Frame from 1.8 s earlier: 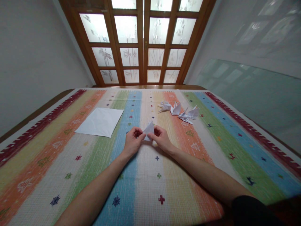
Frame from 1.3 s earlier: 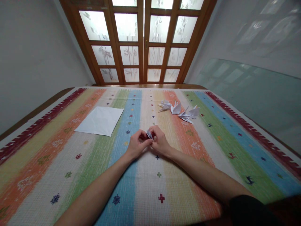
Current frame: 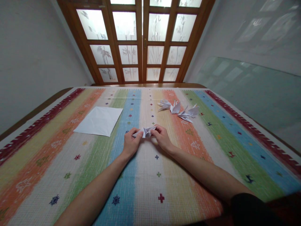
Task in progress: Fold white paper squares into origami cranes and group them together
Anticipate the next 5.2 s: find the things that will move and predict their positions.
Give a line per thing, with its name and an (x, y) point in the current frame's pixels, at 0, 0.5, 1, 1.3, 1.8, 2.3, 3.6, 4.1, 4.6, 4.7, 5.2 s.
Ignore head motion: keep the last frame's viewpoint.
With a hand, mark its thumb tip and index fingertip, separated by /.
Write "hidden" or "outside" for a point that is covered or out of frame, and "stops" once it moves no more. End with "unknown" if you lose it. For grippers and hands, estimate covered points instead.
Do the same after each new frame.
white origami crane: (146, 132) (145, 128) (145, 125) (144, 124) (144, 123) (140, 127) (141, 135) (143, 137) stops
left hand: (143, 132)/(142, 135) (139, 129)/(135, 133) (136, 124)/(134, 130) (133, 124)/(133, 128) (130, 121)/(131, 126) (138, 127)/(133, 122) (145, 134)/(140, 122) (146, 134)/(142, 127) (148, 135)/(142, 130) (147, 134)/(144, 130) (147, 134)/(147, 132)
right hand: (151, 131)/(151, 134) (153, 124)/(153, 132) (156, 120)/(154, 126) (156, 119)/(154, 124) (156, 119)/(155, 122) (150, 126)/(148, 127) (142, 131)/(143, 132) (147, 132)/(143, 130) (146, 133)/(145, 134) (146, 132)/(147, 136) (150, 132)/(148, 134)

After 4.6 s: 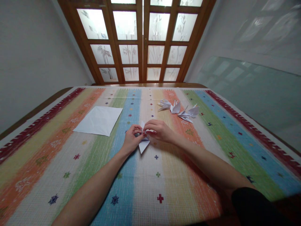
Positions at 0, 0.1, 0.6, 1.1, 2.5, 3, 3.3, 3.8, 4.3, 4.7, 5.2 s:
white origami crane: (143, 137) (143, 137) (144, 137) (145, 137) (142, 134) (141, 130) (143, 129) (178, 104) (170, 109) stops
white paper square: (99, 120) (99, 120) (99, 120) (99, 120) (99, 120) (99, 120) (99, 120) (99, 120) (99, 120) (99, 120) (137, 133)
left hand: (148, 135)/(142, 129) (147, 134)/(144, 130) (146, 134)/(147, 132) (147, 133)/(147, 134) (143, 131)/(141, 122) (131, 124)/(129, 120) (130, 123)/(128, 121) (129, 122)/(127, 121) (121, 126)/(114, 120) (111, 129)/(111, 130) (152, 142)/(150, 146)
right hand: (146, 133)/(144, 134) (146, 132)/(146, 135) (149, 131)/(147, 134) (150, 132)/(148, 134) (148, 132)/(150, 128) (149, 134)/(151, 135) (153, 132)/(154, 132) (177, 110)/(181, 109) (179, 110)/(186, 104) (174, 114)/(179, 104) (153, 136)/(148, 135)

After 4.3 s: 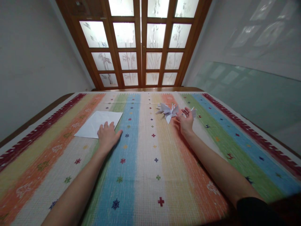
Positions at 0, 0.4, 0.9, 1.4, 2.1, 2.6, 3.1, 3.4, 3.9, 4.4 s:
white paper square: (99, 124) (100, 124) (137, 136) (144, 137) (148, 134) (146, 137) (146, 128) (147, 138) (143, 141) (135, 138)
left hand: (121, 130)/(114, 125) (112, 133)/(111, 135) (152, 146)/(150, 150) (132, 146)/(136, 137) (132, 141)/(133, 142) (134, 143)/(135, 144) (134, 127)/(126, 116) (146, 149)/(145, 135) (142, 147)/(143, 135) (133, 145)/(138, 140)
right hand: (177, 113)/(183, 108) (172, 117)/(177, 108) (153, 140)/(148, 138) (162, 140)/(156, 139) (164, 139)/(162, 137) (160, 139)/(158, 133) (160, 125)/(160, 119) (164, 132)/(163, 118) (152, 143)/(155, 121) (144, 153)/(136, 140)

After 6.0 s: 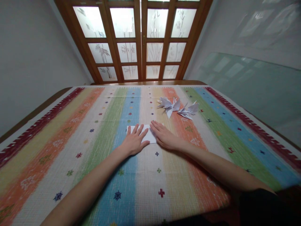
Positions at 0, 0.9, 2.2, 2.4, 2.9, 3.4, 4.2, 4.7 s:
white paper square: (144, 134) (146, 133) (141, 129) (140, 127) (149, 133) (149, 138) (148, 133) (148, 131)
left hand: (147, 141)/(148, 130) (150, 146)/(149, 137) (148, 139)/(148, 137) (146, 135)/(150, 132) (142, 127)/(137, 121) (141, 140)/(144, 139) (148, 143)/(149, 136) (142, 139)/(145, 141)

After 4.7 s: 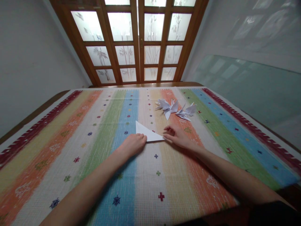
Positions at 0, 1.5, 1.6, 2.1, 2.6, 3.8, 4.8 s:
white paper square: (147, 133) (143, 126) (143, 126) (146, 126) (153, 128) (146, 131) (149, 133)
left hand: (141, 141)/(144, 143) (151, 135)/(144, 116) (152, 136)/(143, 116) (153, 138)/(142, 115) (160, 143)/(148, 118) (139, 131)/(141, 120) (138, 130)/(142, 121)
right hand: (164, 135)/(164, 131) (145, 130)/(145, 122) (145, 130)/(145, 122) (147, 129)/(146, 120) (154, 124)/(158, 116) (150, 129)/(148, 121) (153, 126)/(152, 112)

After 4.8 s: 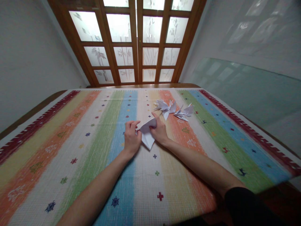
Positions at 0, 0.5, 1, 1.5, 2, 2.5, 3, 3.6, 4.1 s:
white paper square: (147, 134) (146, 136) (147, 135) (146, 132) (145, 132) (146, 133) (148, 132) (145, 139) (143, 140)
left hand: (137, 131)/(140, 122) (140, 144)/(145, 135) (141, 143)/(141, 137) (144, 148)/(143, 142) (142, 138)/(142, 140) (142, 132)/(139, 134) (143, 138)/(144, 138) (140, 140)/(142, 137) (139, 143)/(142, 135)
right hand: (151, 127)/(150, 113) (158, 140)/(149, 137) (151, 150)/(153, 139) (155, 140)/(153, 141) (154, 145)/(155, 143) (152, 136)/(155, 137) (153, 131)/(152, 123) (154, 140)/(150, 140) (147, 138)/(149, 141)

